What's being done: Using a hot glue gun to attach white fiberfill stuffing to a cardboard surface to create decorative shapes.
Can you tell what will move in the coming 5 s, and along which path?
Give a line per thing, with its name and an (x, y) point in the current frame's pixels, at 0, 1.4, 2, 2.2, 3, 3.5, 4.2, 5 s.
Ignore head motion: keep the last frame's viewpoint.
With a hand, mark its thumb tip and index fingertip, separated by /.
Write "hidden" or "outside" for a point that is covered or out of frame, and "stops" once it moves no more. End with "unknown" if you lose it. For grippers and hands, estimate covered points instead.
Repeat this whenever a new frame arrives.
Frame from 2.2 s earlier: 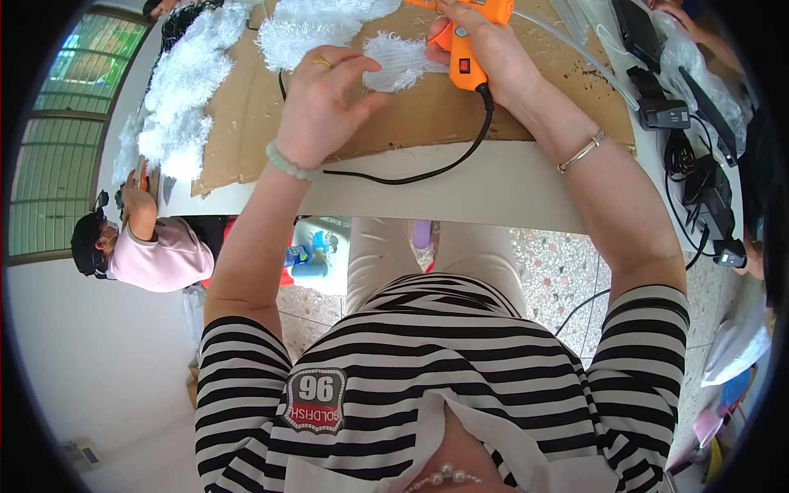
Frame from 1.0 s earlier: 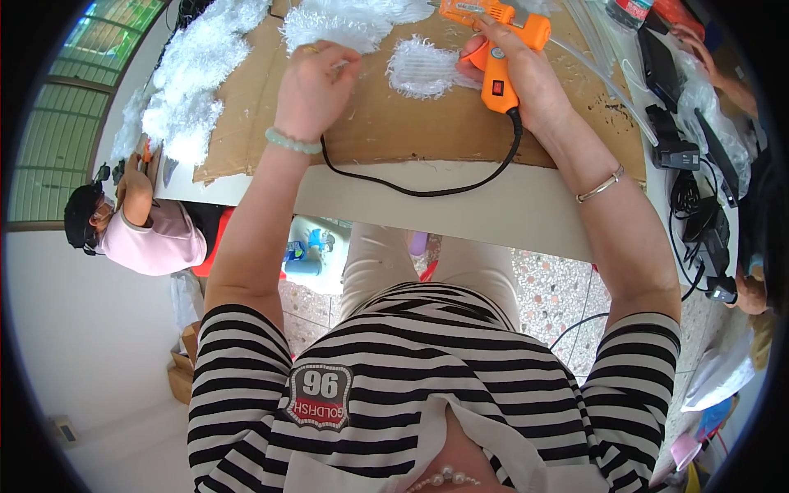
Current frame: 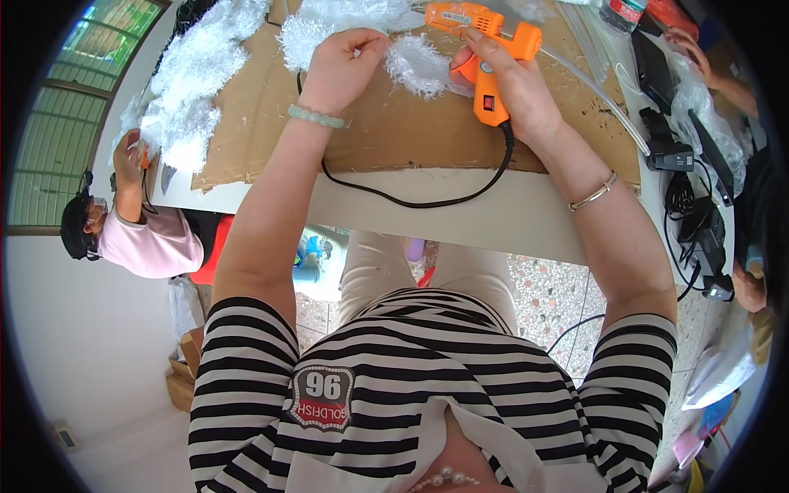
orange hot glue gun: (488, 49) (562, 26) (568, 118) (561, 115) (559, 110) (561, 114) (543, 111) (556, 115)
white fluffy fringed piece: (419, 65) (449, 78) (459, 78) (467, 76) (469, 75) (470, 76) (455, 78) (453, 77)
left hand: (388, 53)/(388, 52) (408, 61)/(420, 61) (437, 72)/(454, 65) (447, 89)/(468, 84) (445, 86)/(466, 85) (449, 85)/(465, 84) (436, 81)/(459, 58) (432, 73)/(451, 56)
right hand: (472, 31)/(459, 51) (559, 4)/(528, 3) (549, 116)/(548, 115) (541, 110)/(542, 115) (538, 104)/(545, 120) (540, 109)/(548, 126) (519, 114)/(529, 125) (536, 117)/(544, 130)

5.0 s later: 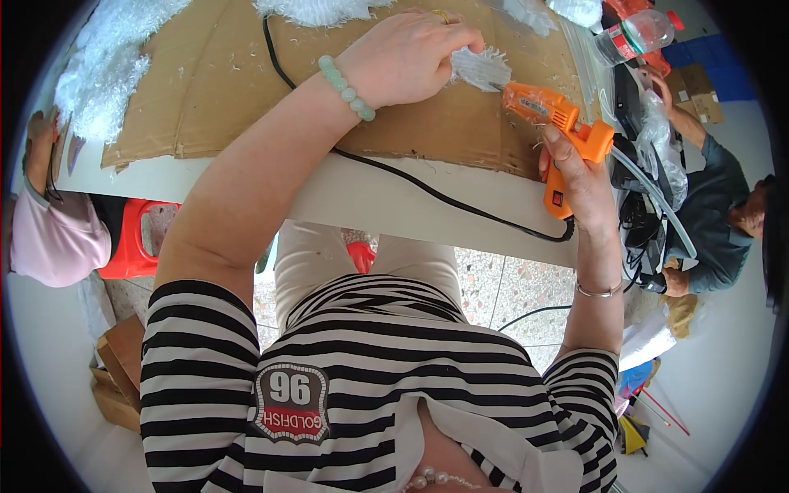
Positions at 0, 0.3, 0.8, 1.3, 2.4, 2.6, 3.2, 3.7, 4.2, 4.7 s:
orange hot glue gun: (562, 132) (575, 144) (580, 149) (581, 153) (588, 152) (589, 153) (590, 154) (583, 104) (538, 57) (539, 59)
white fluffy fringed piece: (471, 65) (472, 66) (479, 63) (476, 60) (397, 31) (435, 42) (437, 40) (450, 53) (448, 56) (457, 53)
left hand: (447, 54)/(477, 44) (460, 80)/(463, 56) (458, 62)/(453, 60) (466, 62)/(465, 52) (486, 62)/(474, 54) (473, 58)/(478, 40) (469, 67)/(468, 61) (457, 62)/(460, 58) (457, 55)/(456, 51) (438, 47)/(426, 47)
right hand: (547, 130)/(542, 139) (568, 141)/(553, 131) (574, 143)/(555, 133) (581, 141)/(560, 144) (592, 140)/(567, 135) (593, 141)/(568, 138) (595, 142)/(570, 139) (590, 89)/(559, 75) (542, 40)/(516, 39) (537, 42)/(513, 44)

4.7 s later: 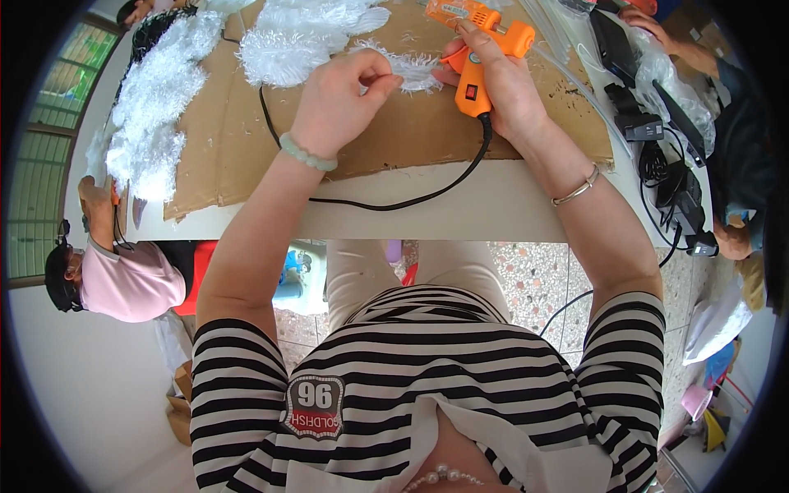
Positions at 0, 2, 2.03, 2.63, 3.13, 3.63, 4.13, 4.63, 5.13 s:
orange hot glue gun: (481, 42) (467, 40) (468, 40) (468, 51) (479, 47) (482, 46) (468, 54) (481, 51) (461, 57)
white fluffy fringed piece: (404, 69) (377, 73) (377, 73) (385, 71) (390, 72) (393, 76) (396, 78) (248, 63) (126, 163)
left hand: (387, 70)/(378, 74) (317, 52)/(323, 48) (317, 52)/(324, 47) (341, 56)/(335, 55) (339, 43)/(329, 43) (363, 62)/(351, 57) (369, 59)/(363, 32) (206, 74)/(206, 54) (117, 179)/(114, 186)
right hand: (467, 27)/(454, 39) (461, 27)/(451, 30) (461, 26)/(452, 29) (436, 39)/(434, 47) (435, 37)/(432, 42) (448, 30)/(445, 39) (448, 38)/(442, 40) (464, 27)/(461, 34) (450, 56)/(459, 58)

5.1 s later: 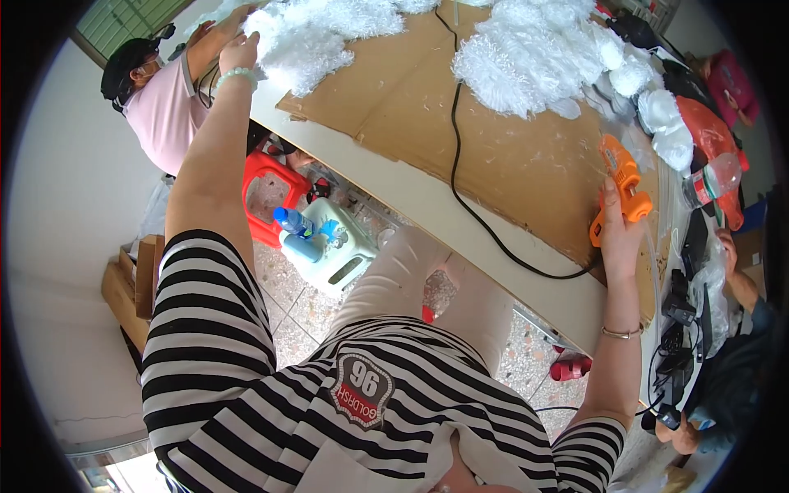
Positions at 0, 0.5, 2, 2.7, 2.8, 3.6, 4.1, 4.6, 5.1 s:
orange hot glue gun: (620, 191) (570, 188) hidden (563, 195) stops
left hand: (256, 37)/(245, 40) (317, 106)/(333, 114) (332, 192)/(441, 195) (380, 198)/(449, 196) (376, 181)/(444, 196) (341, 160)/(374, 190) (422, 200)/(429, 194) (410, 212)/(420, 207) (400, 241)/(409, 236)
right hand: (608, 182)/(607, 185) (567, 203)/(581, 180) (476, 183)/(471, 171) (466, 199)/(477, 200) (461, 205)/(473, 206) (423, 237)/(425, 228) (452, 198)/(453, 194) (445, 206)/(448, 204) (434, 239)/(440, 236)

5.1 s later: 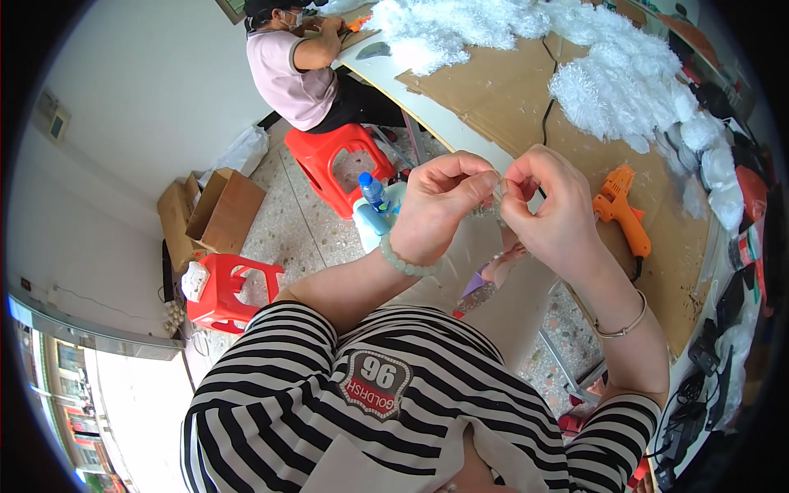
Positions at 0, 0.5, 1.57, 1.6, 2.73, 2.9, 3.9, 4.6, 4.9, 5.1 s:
left hand: (487, 181)/(495, 179) (491, 192)/(495, 184) (434, 157)/(449, 163) (436, 157)/(451, 164) (483, 209)/(483, 198) (483, 210)/(481, 195) (478, 196)/(476, 183) (474, 184)/(490, 177) (482, 194)/(498, 181) (483, 196)/(500, 180)
right hand: (513, 186)/(520, 182) (516, 193)/(517, 192) (505, 200)/(498, 199) (505, 201)/(497, 200) (507, 206)/(510, 203) (508, 209)/(511, 206) (504, 207)/(505, 205) (500, 197)/(502, 186) (504, 192)/(507, 190) (509, 191)/(510, 195)

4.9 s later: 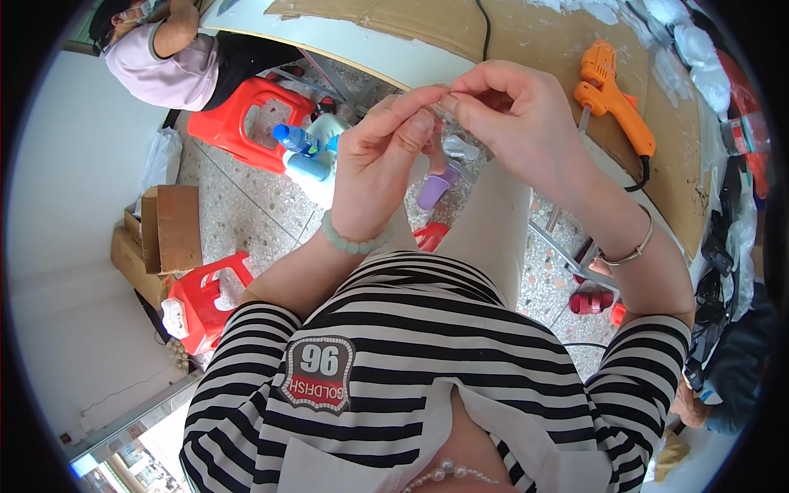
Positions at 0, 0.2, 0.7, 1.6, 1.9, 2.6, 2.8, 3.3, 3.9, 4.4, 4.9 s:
left hand: (425, 119)/(441, 93) (426, 122)/(443, 90) (430, 122)/(427, 80) (417, 113)/(433, 87) (424, 114)/(435, 87) (406, 117)/(424, 90) (428, 128)/(428, 93) (416, 124)/(412, 89) (422, 126)/(422, 97) (406, 123)/(405, 94) (417, 121)/(417, 101)
right hand: (455, 106)/(457, 101) (461, 103)/(463, 106) (449, 126)/(449, 115) (445, 122)/(449, 122) (451, 126)/(452, 119) (457, 126)/(458, 114) (461, 131)/(466, 124) (467, 121)/(472, 115) (469, 131)/(467, 125) (459, 125)/(450, 112) (464, 154)/(456, 139)

